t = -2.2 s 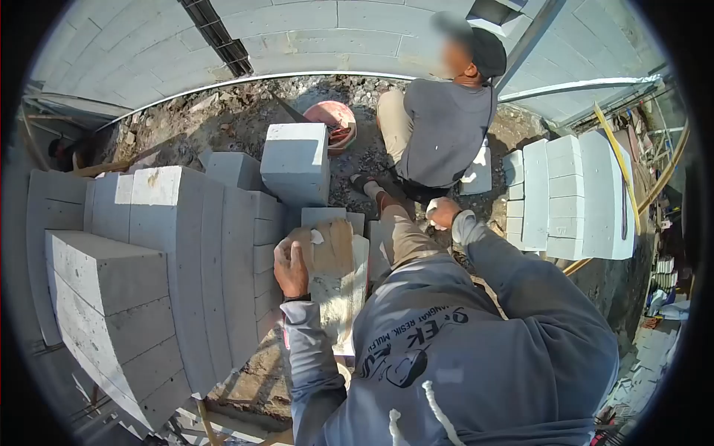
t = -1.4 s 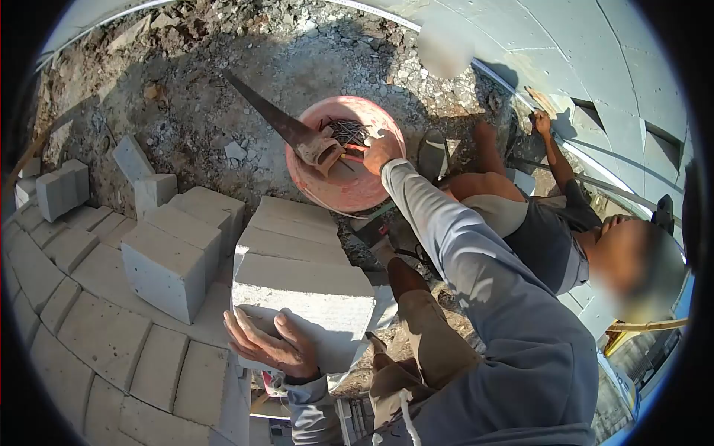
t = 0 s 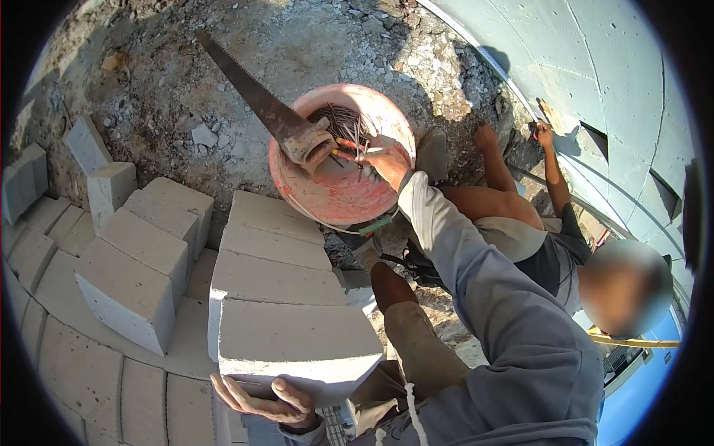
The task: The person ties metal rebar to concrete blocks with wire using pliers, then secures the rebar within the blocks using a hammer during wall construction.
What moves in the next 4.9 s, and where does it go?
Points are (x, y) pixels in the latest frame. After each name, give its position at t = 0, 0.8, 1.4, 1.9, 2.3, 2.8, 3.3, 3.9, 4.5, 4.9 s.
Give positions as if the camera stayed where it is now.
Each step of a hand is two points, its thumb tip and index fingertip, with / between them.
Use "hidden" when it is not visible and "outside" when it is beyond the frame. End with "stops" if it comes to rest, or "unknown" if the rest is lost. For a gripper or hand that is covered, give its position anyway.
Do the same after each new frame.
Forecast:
bunch of long metal nails: hidden (337, 174) (357, 154) (355, 123) (356, 127) (357, 132) (358, 138) (385, 223) (385, 426) (283, 434)
right hand: (362, 156)/(359, 161) (348, 185)/(353, 177) (362, 171)/(361, 170) (357, 129)/(362, 125) (344, 134)/(345, 127) (343, 136)/(346, 131) (355, 152)/(352, 154) (375, 232)/(376, 240) (394, 441)/(385, 424) (397, 332)/(381, 315)

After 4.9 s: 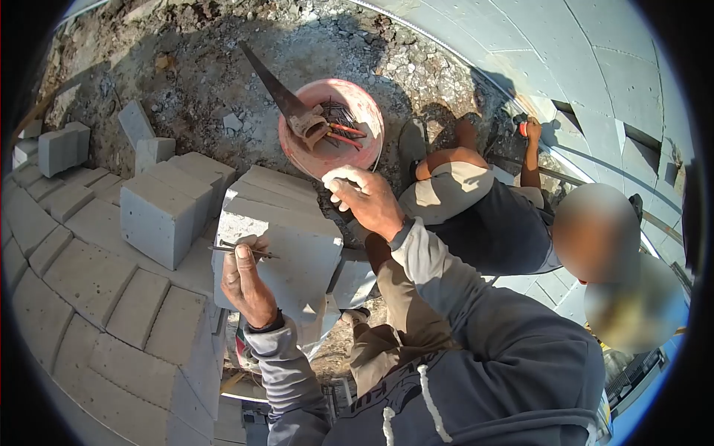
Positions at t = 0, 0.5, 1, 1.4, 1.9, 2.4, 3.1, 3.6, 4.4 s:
bunch of long metal nails: (243, 251) (226, 254) (225, 252) (227, 249) (232, 248) (234, 246) (295, 195) (339, 178) (345, 173)
long metal nail: hidden hidden hidden (335, 117) (337, 124) (340, 140) (370, 189) (373, 195) (378, 189)
left hand: (239, 248)/(256, 241) (230, 250)/(243, 246) (230, 246)/(242, 243) (229, 246)/(241, 242) (229, 243)/(239, 237) (230, 240)/(240, 233) (295, 195)/(308, 185) (334, 173)/(347, 164) (342, 156)/(350, 158)
right hand: (334, 185)/(328, 182) (338, 119)/(343, 116) (337, 121)/(344, 120) (340, 116)/(346, 116) (348, 116)/(346, 122) (354, 124)/(348, 129) (378, 157)/(371, 173) (382, 163)/(379, 178) (388, 162)/(385, 176)

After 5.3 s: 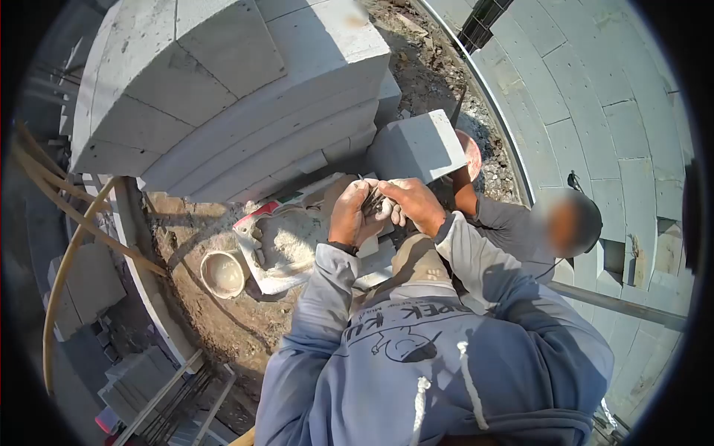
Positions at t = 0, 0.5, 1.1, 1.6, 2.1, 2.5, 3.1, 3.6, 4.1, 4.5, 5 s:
bunch of long metal nails: (371, 198) (214, 348) (195, 391) (139, 357) (96, 302) (79, 245) (67, 145) (78, 90) (87, 47) (93, 31) (104, 17)
long metal nail: hidden hidden hidden (137, 346) (100, 293) hidden hidden hidden hidden hidden hidden
left hand: (364, 181)/(378, 184) (208, 343)/(217, 339) (187, 390)/(191, 382) (133, 352)/(141, 353) (94, 298)/(99, 298) (78, 244)/(83, 244) (66, 143)/(70, 143) (78, 89)/(81, 90) (86, 47)/(89, 45) (94, 29)/(95, 31) (105, 14)/(106, 15)
right hand: (383, 182)/(376, 195) (206, 345)/(219, 339) (186, 389)/(192, 385) (132, 342)/(141, 342) (98, 289)/(107, 294) (74, 240)/(80, 246) (68, 136)/(70, 142) (78, 84)/(79, 87) (90, 42)/(94, 42) (100, 26)/(104, 25) (110, 10)/(113, 11)

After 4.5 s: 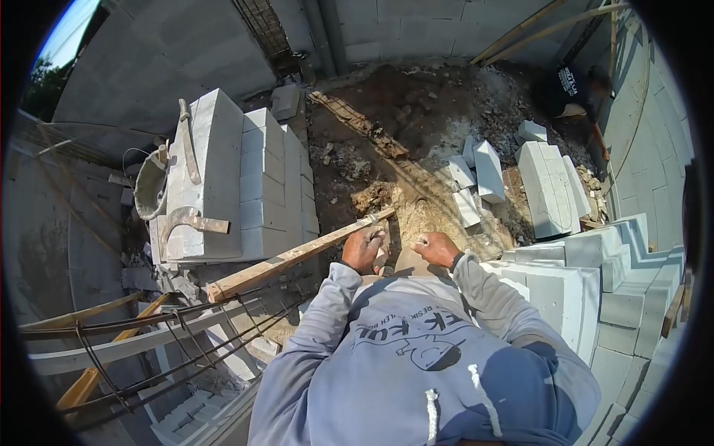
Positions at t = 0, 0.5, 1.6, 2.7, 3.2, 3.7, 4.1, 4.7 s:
bunch of long metal nails: (374, 236) (360, 137) (275, 12) outside outside stops
left hand: (382, 235)/(380, 238) (369, 131)/(371, 139) (277, 6)/(280, 11) outside outside stops
right hand: (412, 247)/(423, 249) (386, 128)/(391, 135) outside outside outside outside stops

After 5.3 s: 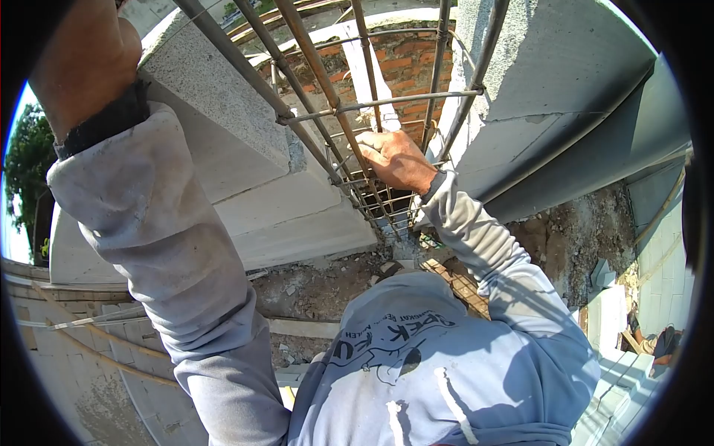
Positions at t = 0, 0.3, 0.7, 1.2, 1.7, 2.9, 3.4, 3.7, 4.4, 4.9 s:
long metal nail: hidden hidden hidden (341, 158) (340, 164) (341, 181) (343, 176) (344, 173) (341, 157) (413, 234)
right hand: (362, 153)/(359, 147) (371, 168)/(353, 145) (350, 170)/(350, 147) (344, 164)/(349, 160) (340, 166)/(354, 167) (349, 179)/(346, 154) (345, 174)/(350, 167) (356, 170)/(354, 153) (343, 180)/(349, 164) (417, 237)/(411, 234)

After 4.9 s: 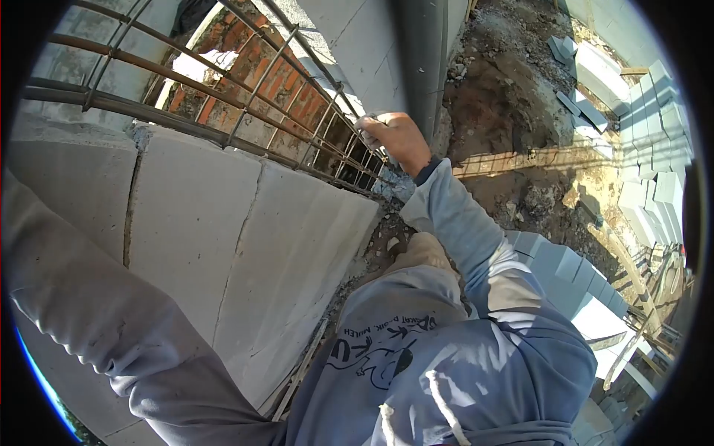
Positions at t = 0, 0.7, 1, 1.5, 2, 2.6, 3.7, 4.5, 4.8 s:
long metal nail: (359, 126) (328, 168) (324, 169) (326, 171) (326, 174) (328, 175) (328, 176) hidden hidden
right hand: (363, 123)/(359, 130) (330, 165)/(333, 168) (326, 167)/(330, 172) (329, 166)/(332, 170) (328, 171)/(330, 174) (329, 171)/(328, 179) (330, 173)/(327, 176) (331, 182)/(333, 185) (333, 189)/(332, 185)

